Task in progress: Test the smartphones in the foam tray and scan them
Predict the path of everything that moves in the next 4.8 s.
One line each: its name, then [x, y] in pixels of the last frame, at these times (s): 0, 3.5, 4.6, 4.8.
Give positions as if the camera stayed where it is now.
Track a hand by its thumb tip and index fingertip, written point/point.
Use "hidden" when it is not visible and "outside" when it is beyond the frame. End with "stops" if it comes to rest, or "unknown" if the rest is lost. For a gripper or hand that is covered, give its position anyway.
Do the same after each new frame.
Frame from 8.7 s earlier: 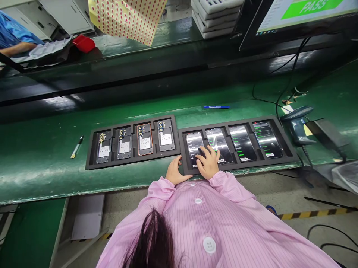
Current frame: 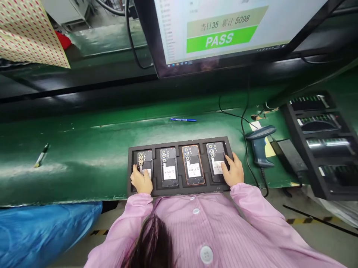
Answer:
smartphone with gold camera rings: [145, 165] [170, 164] [169, 167] [169, 167]
dark gray smartphone: [217, 162] [227, 157] [187, 162] [187, 164]
left hand: [144, 171]/[134, 165] [170, 171]/[164, 165] [174, 167]/[169, 164] [167, 163]/[168, 163]
right hand: [222, 162]/[223, 156] [231, 159]/[227, 160] [188, 167]/[192, 162] [184, 166]/[187, 159]

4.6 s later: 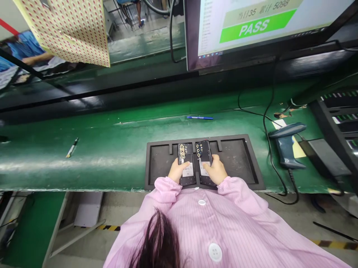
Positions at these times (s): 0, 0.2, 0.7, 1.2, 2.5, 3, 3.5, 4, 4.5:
smartphone with gold camera rings: [186, 162] [186, 163] [193, 161] [201, 159] [194, 162] stops
dark gray smartphone: [186, 165] [187, 165] [193, 160] [200, 155] [194, 159] stops
orange-edged smartphone: [204, 163] [205, 163] [185, 162] [202, 162] [195, 166] stops
dark gray smartphone: [204, 159] [205, 160] [187, 161] [203, 166] [196, 169] stops
left hand: [191, 163]/[186, 160] [185, 158]/[185, 159] [189, 164]/[183, 156] [198, 172]/[194, 158] [183, 166]/[183, 165] stops
right hand: [206, 163]/[209, 159] [202, 162]/[205, 156] [196, 158]/[198, 146] [212, 152]/[206, 148] [205, 158]/[203, 145] [204, 160]/[205, 145] [204, 163]/[207, 144] [206, 166]/[209, 146] [206, 169]/[201, 157]

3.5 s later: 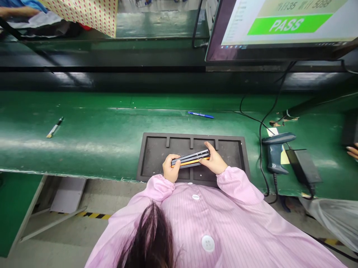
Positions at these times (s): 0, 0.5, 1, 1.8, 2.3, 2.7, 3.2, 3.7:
left hand: [178, 161]/[178, 160] [178, 161]/[178, 160] [178, 161]/[179, 160] [178, 161]/[179, 160] [178, 161]/[179, 160] [178, 161]/[179, 159] [166, 156]/[170, 154] [184, 155]/[188, 150]
right hand: [200, 160]/[203, 142] [200, 163]/[206, 144] [201, 166]/[198, 154] [199, 169]/[195, 162] [197, 167]/[195, 159] [195, 166]/[193, 156] [183, 168]/[179, 159] [190, 169]/[196, 154]

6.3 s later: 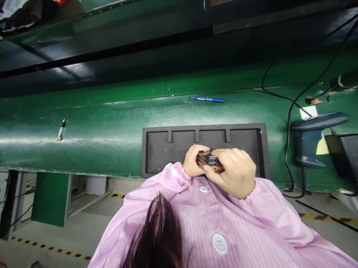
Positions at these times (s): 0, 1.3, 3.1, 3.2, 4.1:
smartphone with gold camera rings: [210, 161] [220, 149] hidden hidden [186, 158]
dark gray smartphone: [210, 157] [221, 145] [189, 169] [191, 166] [249, 152]
orange-edged smartphone: [211, 167] [220, 153] [175, 166] [176, 165] [174, 155]
dark gray smartphone: [211, 171] [219, 157] [173, 167] [173, 165] hidden
right hand: [207, 163]/[211, 159] [227, 161]/[236, 149] [221, 137]/[209, 136] [220, 140]/[206, 138] [233, 156]/[251, 152]

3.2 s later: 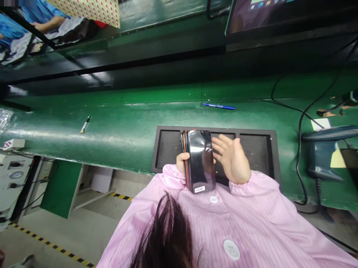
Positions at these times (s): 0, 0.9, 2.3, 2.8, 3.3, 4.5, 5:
dark gray smartphone: [201, 161] [258, 156] [253, 157] [253, 157] [252, 157] [250, 155] [249, 153]
orange-edged smartphone: [186, 161] [184, 153] [183, 157] hidden hidden [190, 153] [188, 152]
dark gray smartphone: [183, 161] hidden hidden hidden hidden [187, 154] hidden
right hand: [230, 138]/[216, 138] [242, 160]/[261, 158] [208, 177]/[199, 172] [218, 176]/[212, 169] [238, 157]/[259, 157] [239, 156]/[259, 153] [238, 155]/[257, 153]

